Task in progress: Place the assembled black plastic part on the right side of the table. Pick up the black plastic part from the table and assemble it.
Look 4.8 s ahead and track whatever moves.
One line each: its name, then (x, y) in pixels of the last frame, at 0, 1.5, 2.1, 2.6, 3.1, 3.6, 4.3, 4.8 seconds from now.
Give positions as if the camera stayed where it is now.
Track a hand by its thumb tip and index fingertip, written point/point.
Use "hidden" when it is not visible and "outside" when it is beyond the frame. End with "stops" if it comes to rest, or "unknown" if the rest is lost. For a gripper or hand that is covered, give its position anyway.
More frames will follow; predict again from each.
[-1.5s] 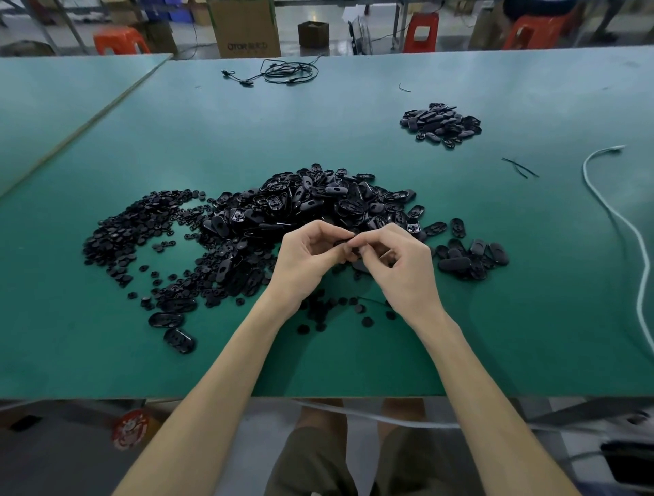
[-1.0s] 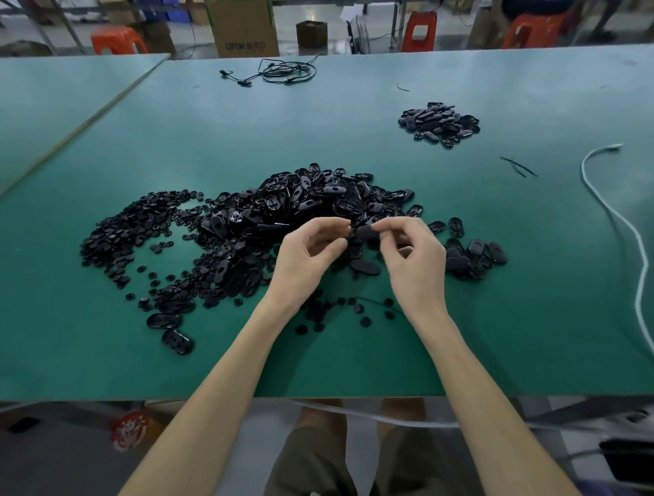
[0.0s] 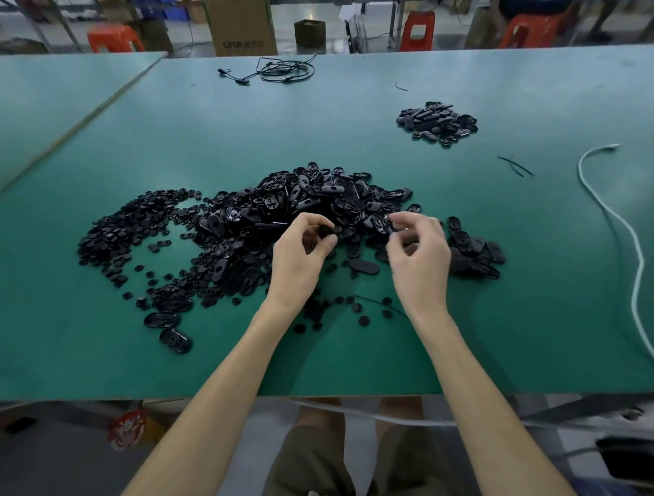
black oval plastic part: (324, 231) (346, 236) (334, 226) (347, 231) (329, 223) (340, 234) (350, 234) (353, 237)
left hand: (332, 239)/(330, 230) (343, 243)/(350, 233) (326, 232)/(331, 221) (339, 241)/(342, 235) (331, 233)/(326, 221) (336, 233)/(330, 227) (341, 233)/(340, 228) (348, 240)/(346, 236)
right hand: (398, 235)/(393, 215) (360, 239)/(356, 234) (347, 259)/(349, 258) (359, 244)/(361, 240) (359, 242)/(361, 229) (360, 241)/(357, 235) stops

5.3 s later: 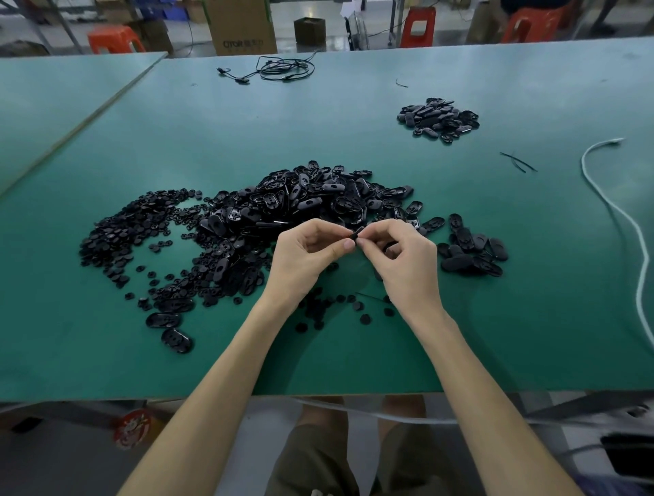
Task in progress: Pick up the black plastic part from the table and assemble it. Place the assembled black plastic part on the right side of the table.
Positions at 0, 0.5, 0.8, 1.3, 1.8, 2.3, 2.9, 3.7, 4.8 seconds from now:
black oval plastic part: (356, 235) (350, 231) (356, 232) (352, 239) (347, 243) (350, 242) (437, 220) hidden (480, 231)
left hand: (352, 244)/(348, 236) (342, 235)/(338, 223) (347, 240)/(344, 227) (346, 246)/(345, 237) (338, 250)/(343, 242) (347, 247)/(347, 238) (335, 251)/(348, 240) (342, 258)/(351, 252) (337, 241)/(334, 234)
right hand: (361, 242)/(361, 239) (369, 238)/(351, 219) (369, 230)/(363, 217) (360, 240)/(355, 231) (356, 247)/(355, 245) (361, 242)/(352, 238) (434, 226)/(451, 206) (427, 233)/(450, 207) (353, 257)/(352, 239)

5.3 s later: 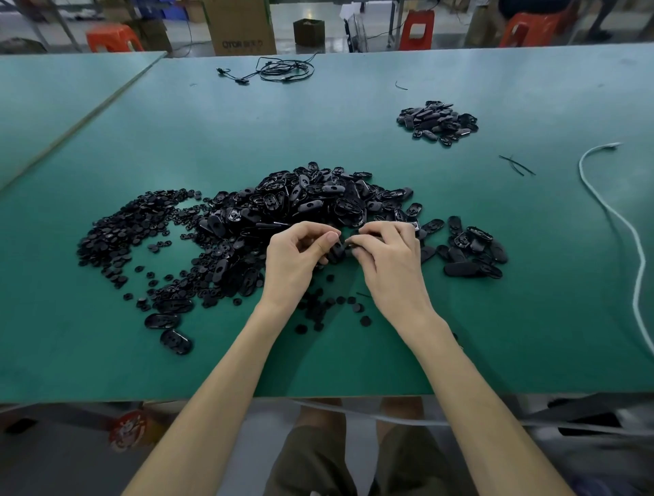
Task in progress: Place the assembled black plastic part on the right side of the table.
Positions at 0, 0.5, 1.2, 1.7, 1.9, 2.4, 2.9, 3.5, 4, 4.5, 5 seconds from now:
black oval plastic part: (353, 245) (359, 234) (354, 235) (352, 237) (354, 236) (356, 234) (356, 233) (351, 240) (351, 243) (344, 237) (347, 235)
left hand: (333, 236)/(334, 235) (331, 242)/(333, 224) (337, 238)/(336, 233) (333, 231)/(334, 237) (333, 235)/(335, 234) (331, 236)/(328, 232) (339, 241)/(336, 238) (343, 245)/(342, 241) (346, 249)/(342, 242) (344, 243)/(343, 231) (345, 246)/(348, 223)
right hand: (357, 249)/(354, 239) (350, 247)/(350, 223) (356, 246)/(353, 229) (353, 248)/(350, 230) (357, 247)/(352, 232) (360, 244)/(359, 228) (365, 239)/(363, 232) (353, 249)/(351, 238) (352, 252)/(349, 239) (355, 247)/(351, 233) (354, 242)/(352, 232)

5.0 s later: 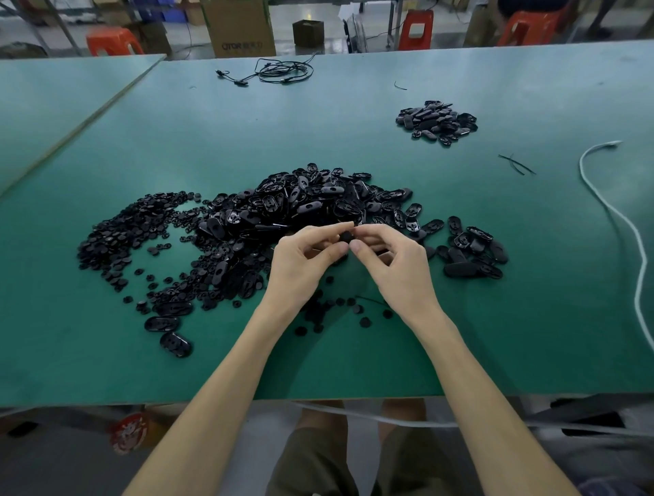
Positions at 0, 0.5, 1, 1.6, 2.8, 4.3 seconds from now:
black oval plastic part: (346, 236) (350, 243) (341, 245) (344, 245) (337, 252) (453, 225)
left hand: (344, 247)/(348, 224) (344, 251)/(349, 236) (336, 252)/(351, 238) (337, 252)/(348, 238) (322, 267)/(346, 251) (343, 252)/(347, 233)
right hand: (354, 243)/(352, 233) (357, 245)/(355, 243) (351, 248)/(351, 247) (353, 249)/(354, 248) (344, 251)/(347, 258) (452, 223)/(455, 211)

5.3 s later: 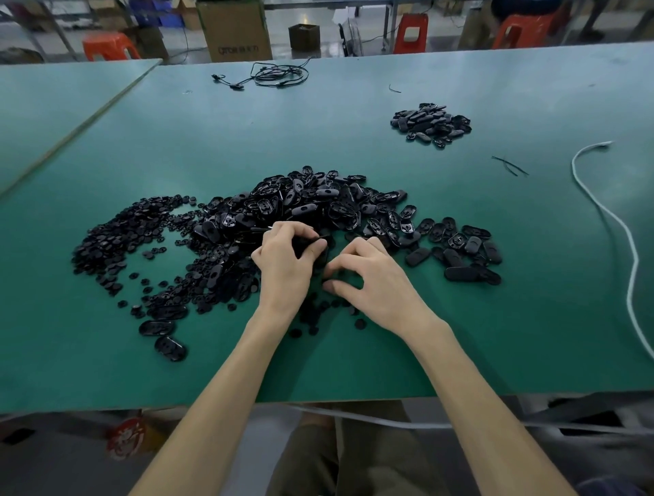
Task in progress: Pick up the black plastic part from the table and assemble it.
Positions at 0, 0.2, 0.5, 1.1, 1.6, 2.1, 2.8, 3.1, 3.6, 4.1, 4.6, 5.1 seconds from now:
black oval plastic part: (304, 243) (307, 234) (323, 240) (344, 245) (343, 239) (345, 241) (352, 244) (343, 241) (335, 235) (346, 247) (336, 253) (341, 251)
left hand: (322, 241)/(316, 238) (313, 231)/(305, 231) (320, 238)/(322, 228) (331, 242)/(334, 238) (328, 239)/(332, 238) (332, 240)/(335, 238) (345, 257)/(345, 241) (339, 253)/(338, 236) (327, 243)/(326, 233) (341, 255)/(342, 243) stops
right hand: (324, 283)/(327, 275) (327, 282)/(331, 281) (346, 251)/(348, 258) (365, 244)/(352, 238) (360, 246)/(358, 242) (354, 250)/(357, 244) (358, 249)/(360, 249) (355, 252)/(345, 237) (351, 259)/(330, 236) (355, 251)/(348, 238) (347, 259)/(346, 249) (352, 254)/(348, 244)

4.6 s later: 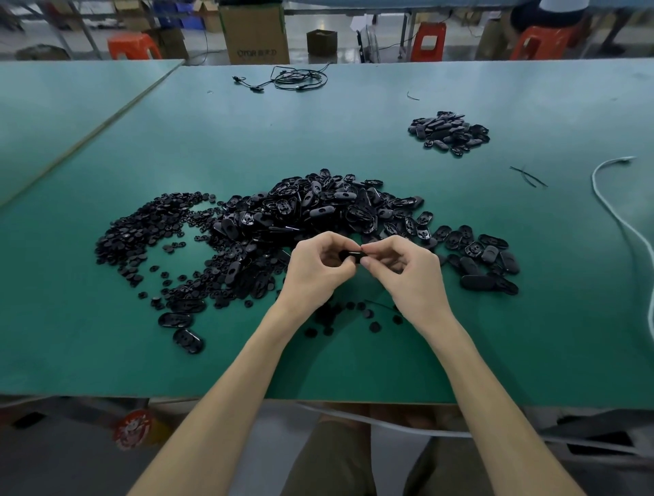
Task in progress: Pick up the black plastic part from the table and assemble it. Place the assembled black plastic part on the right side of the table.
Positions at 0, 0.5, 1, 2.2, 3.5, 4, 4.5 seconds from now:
black oval plastic part: (353, 255) (358, 253) (445, 224) hidden hidden hidden hidden
black oval plastic part: hidden hidden hidden (314, 226) (324, 236) (343, 240) (356, 240)
left hand: (351, 261)/(357, 252) (356, 259)/(357, 248) (310, 248)/(328, 226) (312, 226)/(322, 220) (327, 229)/(336, 230) (340, 246)/(344, 231) (357, 249)/(354, 238)
right hand: (364, 262)/(363, 251) (368, 257)/(366, 247) (444, 238)/(450, 216) (342, 281)/(339, 274) (355, 267)/(353, 262) (371, 256)/(367, 245) (380, 248)/(373, 240)

